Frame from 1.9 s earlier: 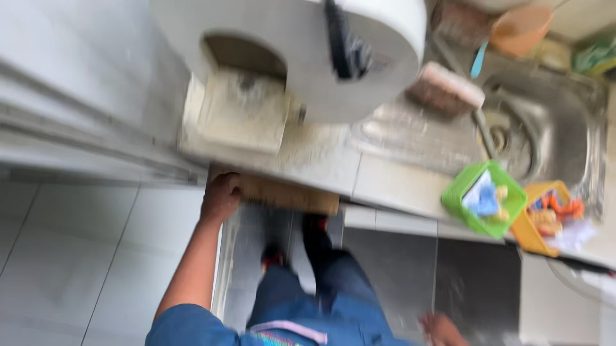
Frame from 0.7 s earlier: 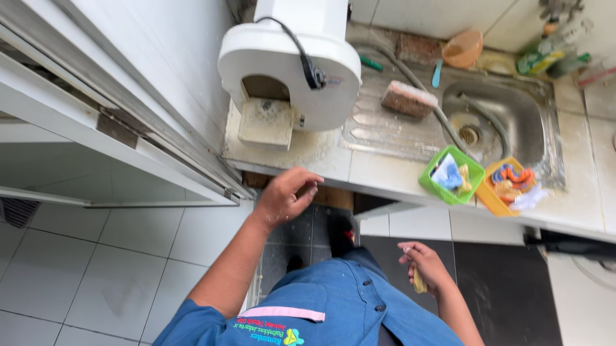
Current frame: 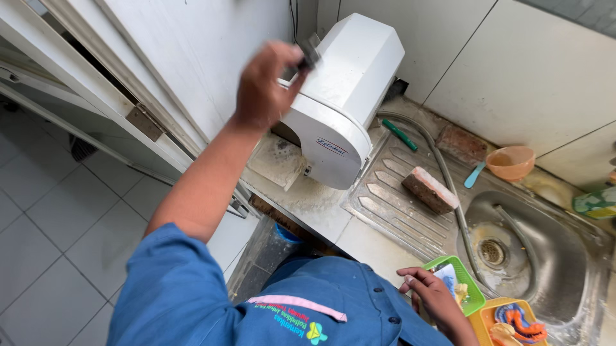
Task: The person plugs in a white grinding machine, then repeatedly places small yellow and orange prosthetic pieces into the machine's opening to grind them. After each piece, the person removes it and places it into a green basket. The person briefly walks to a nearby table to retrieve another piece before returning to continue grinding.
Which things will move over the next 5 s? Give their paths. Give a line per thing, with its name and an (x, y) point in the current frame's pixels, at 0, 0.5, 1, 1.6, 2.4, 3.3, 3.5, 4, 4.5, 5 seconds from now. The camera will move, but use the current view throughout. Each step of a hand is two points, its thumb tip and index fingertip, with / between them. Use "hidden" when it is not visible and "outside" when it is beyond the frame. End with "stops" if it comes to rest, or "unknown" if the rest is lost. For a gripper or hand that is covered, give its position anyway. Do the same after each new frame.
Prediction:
black power plug with cord: (307, 54) outside outside outside outside outside outside outside outside outside
yellow plaster dental cast: (413, 307) (451, 229) hidden hidden hidden hidden hidden (316, 19) (308, 29) (309, 16)
left hand: (310, 69)/(296, 55) (266, 8)/outside outside/(265, 6) outside outside outside outside outside (161, 41)/(128, 21) (158, 51)/(129, 33)
right hand: (409, 278)/(399, 273) (444, 204)/(434, 196) (405, 222)/(398, 218) (407, 228)/(401, 224) (412, 222)/(406, 218) (422, 216)/(413, 212) (432, 151)/(420, 153) outside outside/(276, 5) outside/(273, 3)

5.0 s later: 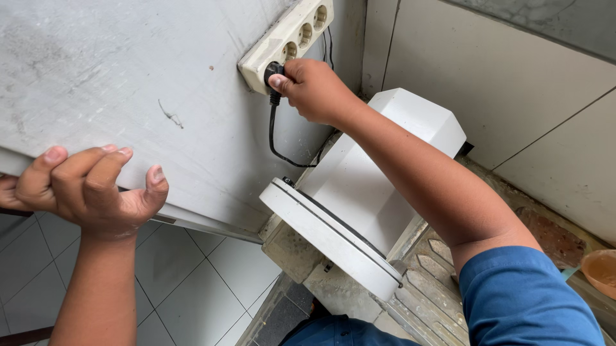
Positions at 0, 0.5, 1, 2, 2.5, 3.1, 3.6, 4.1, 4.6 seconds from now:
black power plug with cord: (274, 76) (269, 75) (233, 149) hidden hidden hidden hidden hidden hidden
yellow plaster dental cast: (325, 117) (322, 110) outside outside outside outside outside outside outside
long grey water hose: (564, 300) (564, 300) (564, 300) (564, 300) outside outside outside outside outside
left hand: (155, 172)/(124, 162) (163, 175)/(133, 162) (258, 328)/(250, 300) outside outside outside outside outside outside
right hand: (269, 75)/(288, 97) (254, 63)/(285, 84) (429, 345)/outside outside outside outside outside outside outside

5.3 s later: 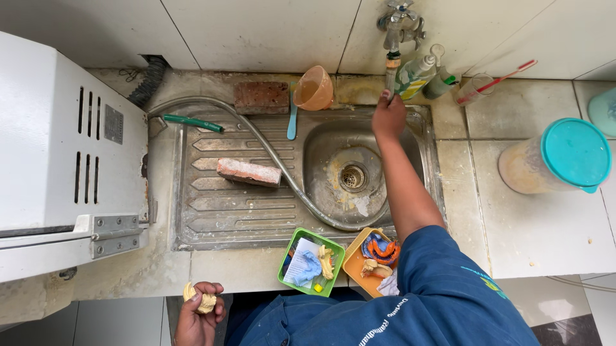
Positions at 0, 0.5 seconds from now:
right hand: (385, 72)/(388, 88) (385, 68)/(374, 97)

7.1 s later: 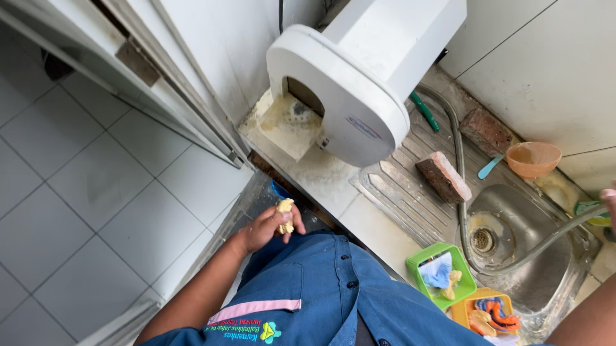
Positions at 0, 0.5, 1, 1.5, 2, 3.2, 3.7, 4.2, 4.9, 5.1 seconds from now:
yellow plaster dental cast: (285, 216) (353, 195) (421, 202) (464, 207) (461, 219) (445, 121) (455, 269) (441, 300) (305, 166) (294, 151)
left hand: (290, 213)/(301, 223) (361, 191)/(362, 213) (252, 91)/(266, 108) (276, 25)/(290, 30) (320, 41)/(322, 64) outside/(333, 24) (267, 151)/(260, 123) (293, 171)/(284, 131) (285, 172)/(292, 158) (284, 161)/(290, 148)
right hand: (559, 216)/(570, 184) (330, 220)/(352, 164) (394, 209)/(438, 168) (476, 185)/(472, 176) (457, 190)/(456, 196) (436, 133)/(463, 107) (452, 282)/(461, 242) (432, 312)/(446, 274) (290, 182)/(321, 153) (278, 163)/(303, 133)

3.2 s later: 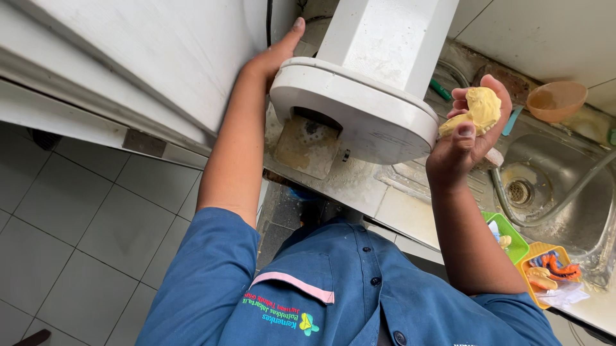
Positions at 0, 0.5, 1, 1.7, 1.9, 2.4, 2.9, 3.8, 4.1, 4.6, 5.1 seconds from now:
yellow plaster dental cast: (475, 111) (516, 251) (506, 281) (335, 188) (317, 172) (316, 158) (315, 144) (314, 135) stops
left hand: (313, 1)/(319, 27) (291, 182)/(275, 155) (318, 187)/(298, 151) (314, 196)/(316, 177) (309, 184)/(309, 167) (308, 154)/(305, 144) (310, 152)/(301, 133) (306, 144)/(301, 125) stops
right hand: (473, 130)/(489, 87) (519, 268)/(513, 220) (502, 297)/(503, 252) (324, 206)/(349, 171) (305, 189)/(324, 155) (310, 176)/(329, 150) (314, 168)/(319, 152) (312, 157)/(315, 143) stops

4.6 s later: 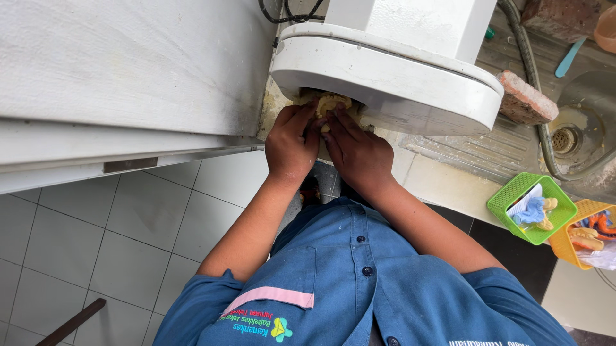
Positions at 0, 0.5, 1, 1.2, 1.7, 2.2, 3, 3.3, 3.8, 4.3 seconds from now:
left hand: (319, 119)/(316, 100) (318, 119)/(314, 101) (316, 116)/(313, 101) (315, 117)/(313, 101) (314, 122)/(321, 97) (313, 128)/(319, 106) (317, 125)/(320, 106) (315, 125)/(319, 105) (314, 128)/(313, 95) (309, 126)/(317, 98)

